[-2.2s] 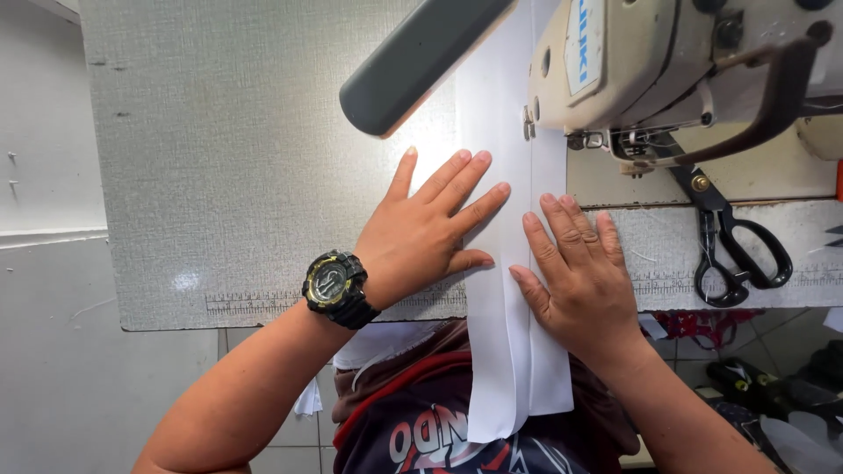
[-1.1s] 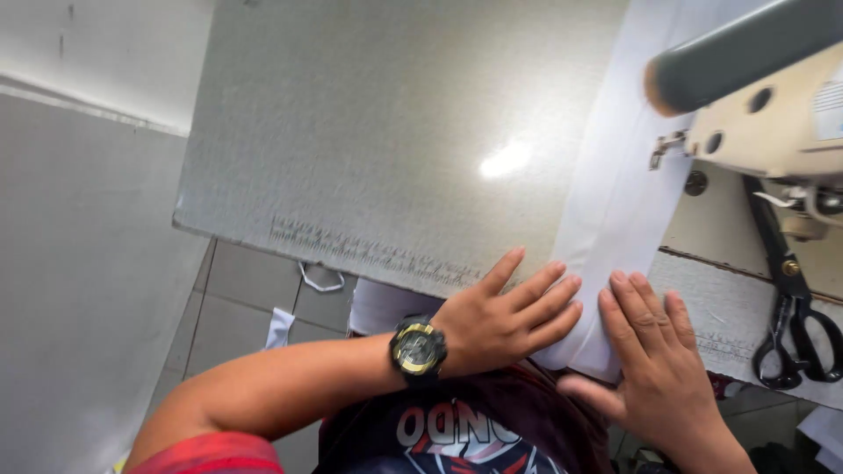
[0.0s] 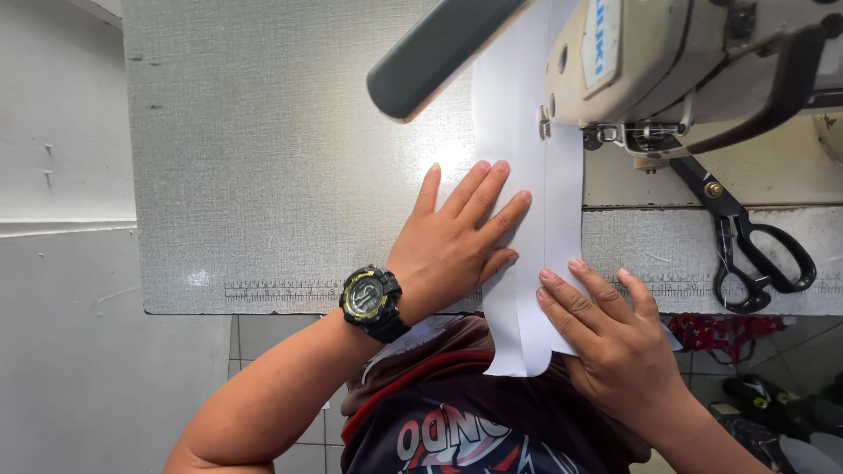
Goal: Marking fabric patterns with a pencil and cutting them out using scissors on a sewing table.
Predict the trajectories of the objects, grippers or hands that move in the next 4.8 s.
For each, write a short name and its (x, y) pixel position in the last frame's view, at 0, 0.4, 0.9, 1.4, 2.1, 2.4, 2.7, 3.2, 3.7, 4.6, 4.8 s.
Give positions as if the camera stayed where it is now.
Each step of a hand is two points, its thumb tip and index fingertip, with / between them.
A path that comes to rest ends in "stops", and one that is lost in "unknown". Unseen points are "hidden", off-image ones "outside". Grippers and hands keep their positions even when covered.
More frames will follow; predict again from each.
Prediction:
white fabric collar piece: (529, 158) (528, 147) (528, 139) (533, 133) (529, 104) (523, 91) (524, 94) (526, 88) (522, 85) (526, 69) outside
left hand: (515, 250)/(525, 197) (517, 231)/(525, 174) (514, 164)/(524, 101) (515, 255)/(516, 168) (514, 215)/(525, 137) (520, 199)/(519, 169) (508, 197)/(515, 193) (510, 202)/(509, 206) (517, 201)/(523, 182) (509, 160)/(529, 127) (517, 126)/(517, 104)
right hand: (579, 333)/(541, 298) (579, 312)/(542, 276) (576, 245)/(543, 209) (550, 260)/(540, 250) (550, 222)/(541, 207) (549, 201)/(539, 188) (547, 220)/(542, 207) (553, 230)/(542, 206) (553, 206)/(543, 183) unknown

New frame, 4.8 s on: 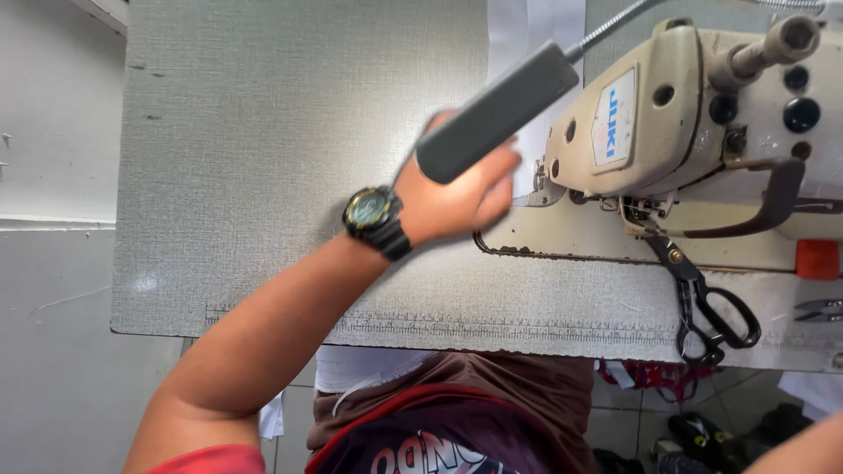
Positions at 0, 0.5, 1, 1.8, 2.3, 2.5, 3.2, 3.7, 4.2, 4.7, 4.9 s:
white fabric collar piece: (529, 33) (476, 21) (243, 130) (274, 330) (331, 301) (348, 229) (358, 222) (365, 228) (368, 234) (376, 207) (378, 212)
left hand: (511, 182)/(512, 162) (503, 118)/(493, 71) (337, 186)/(285, 141) (351, 361)/(341, 315) (385, 370)/(344, 285) (363, 111)/(320, 79) (398, 221)/(322, 167) (393, 217)/(314, 174) (395, 217)/(314, 174) (402, 204)/(345, 155) (433, 287)/(425, 272)

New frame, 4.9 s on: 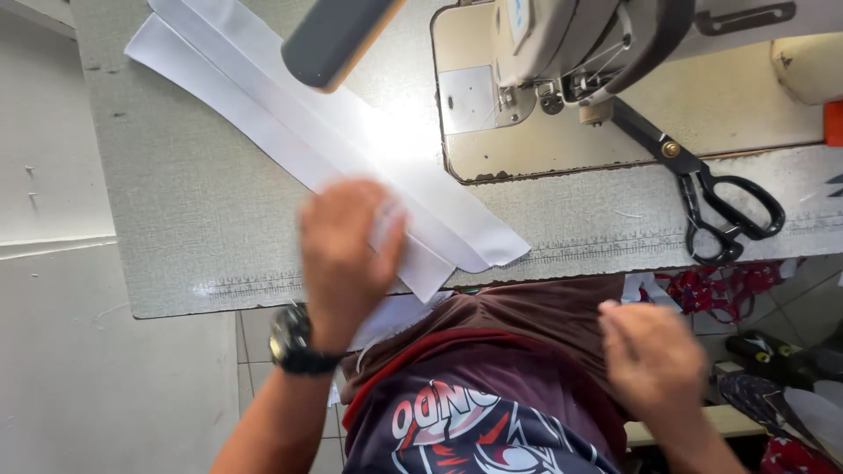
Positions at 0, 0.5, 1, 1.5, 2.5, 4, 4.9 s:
white fabric collar piece: (323, 142) (313, 146) (321, 142) (337, 137) (351, 120) (353, 135) (340, 139)
black tailor's scissors: (682, 161) (675, 164) (582, 310) (675, 225) (701, 143) stops
yellow pencil: hidden hidden hidden hidden hidden (510, 296) (536, 301)
left hand: (398, 212)/(387, 199) (439, 260)/(436, 270) (426, 263)/(435, 268) (423, 244)/(408, 241) (437, 231)/(396, 169) (445, 252)/(427, 195) (426, 238)/(400, 186)
right hand: (604, 321)/(607, 310) (723, 240)/(715, 199) (634, 371)/(631, 330) (695, 312)/(707, 269) unknown

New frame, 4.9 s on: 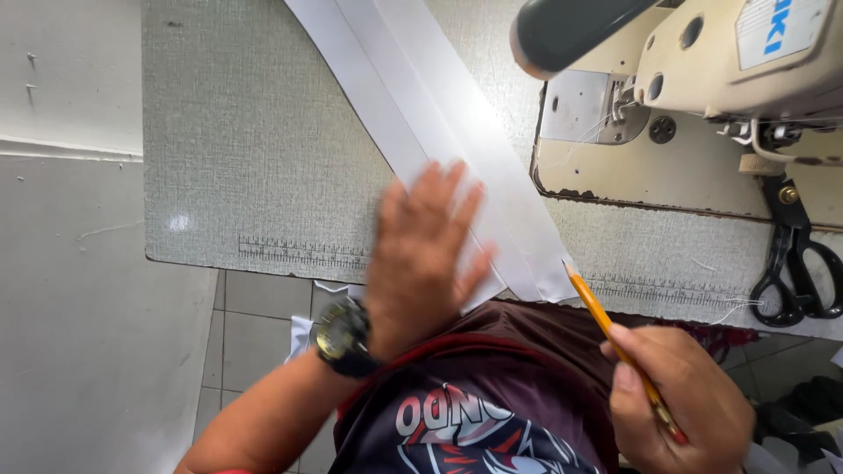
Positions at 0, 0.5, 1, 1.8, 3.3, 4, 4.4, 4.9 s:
white fabric collar piece: (435, 118) (431, 130) (433, 137) (471, 173) (472, 180) (506, 199) (497, 221) (490, 203)
yellow pencil: (622, 348) (522, 245) (517, 264) (522, 278) (547, 246) (544, 286) (467, 108) (458, 91)
left hand: (493, 246)/(484, 185) (483, 235)/(461, 148) (482, 235)/(462, 145) (454, 149)/(399, 55) (496, 208)/(444, 102) (459, 165)/(419, 101) (455, 163)/(408, 92) (454, 157)/(406, 96)
right hand: (626, 356)/(615, 328) (524, 267)/(515, 233) (527, 295)/(513, 269) (514, 315)/(514, 274) (551, 264)/(536, 237) (549, 304)/(537, 267) (473, 130)/(460, 104) (461, 99)/(444, 79)

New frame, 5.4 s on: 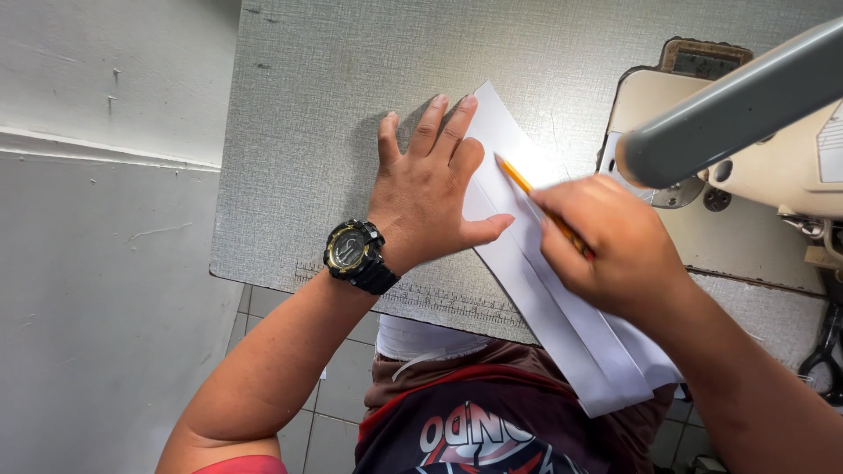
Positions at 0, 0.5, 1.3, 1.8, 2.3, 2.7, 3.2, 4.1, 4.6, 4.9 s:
white fabric collar piece: (540, 263) (545, 257) (553, 237) (486, 176) (474, 189) (444, 163) (446, 170) (452, 188) (451, 197) (450, 203)
black tailor's scissors: (831, 323) (831, 323) (831, 323) (831, 323) outside (754, 395) (602, 423) (582, 409) (562, 395) (552, 393)
yellow pencil: (544, 207) (576, 241) hidden hidden hidden hidden hidden hidden hidden hidden
left hand: (507, 219)/(466, 161) (525, 217)/(507, 143) (514, 182)/(490, 89) (498, 233)/(478, 168) (526, 359)/(523, 359) (527, 310)/(514, 295) (532, 314)/(515, 303) (522, 339)/(511, 341) (517, 356)/(508, 364) (512, 359)/(504, 368)
right hand: (547, 223)/(530, 206) (576, 256)/(566, 234) unknown

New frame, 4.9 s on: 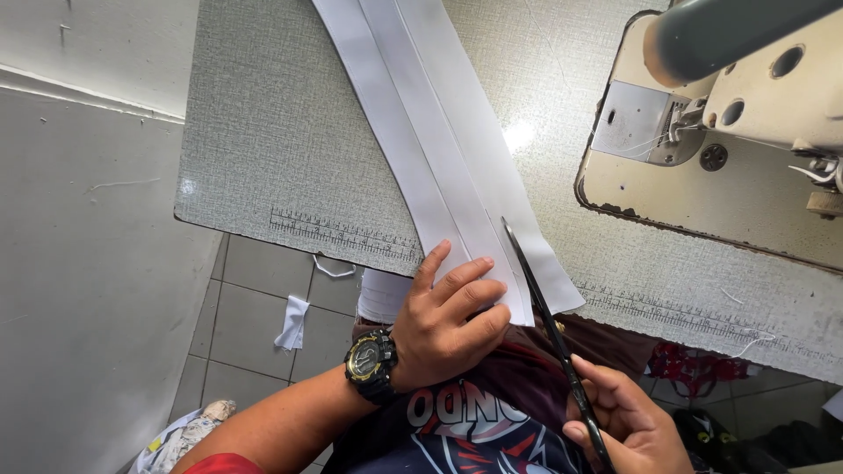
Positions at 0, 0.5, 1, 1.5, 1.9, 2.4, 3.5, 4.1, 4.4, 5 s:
white fabric collar piece: (448, 145) (444, 149) (444, 149) (442, 151) (444, 153) (444, 142) (443, 125) (436, 117) (435, 115) (435, 109)
black tailor's scissors: (553, 332) (539, 330) (543, 333) (526, 317) (520, 303) (501, 283) (418, 188) (394, 145) (396, 120) (392, 77)
left hand: (505, 310)/(496, 320) (500, 318)/(493, 325) (500, 317)/(491, 323) (497, 324)/(489, 332) (513, 364)/(489, 334) (522, 336)/(518, 295) (507, 322)/(512, 284) (503, 320)/(518, 282) (500, 329)/(514, 286) (495, 339)/(518, 288)
right hand: (566, 428)/(572, 359) (563, 422)/(562, 351) (559, 429)/(570, 358) (547, 403)/(553, 339) (546, 396)/(550, 330) (538, 384)/(544, 317) (492, 286)/(506, 231) (469, 236)/(487, 182) (458, 204)/(477, 158) (445, 155)/(465, 112)

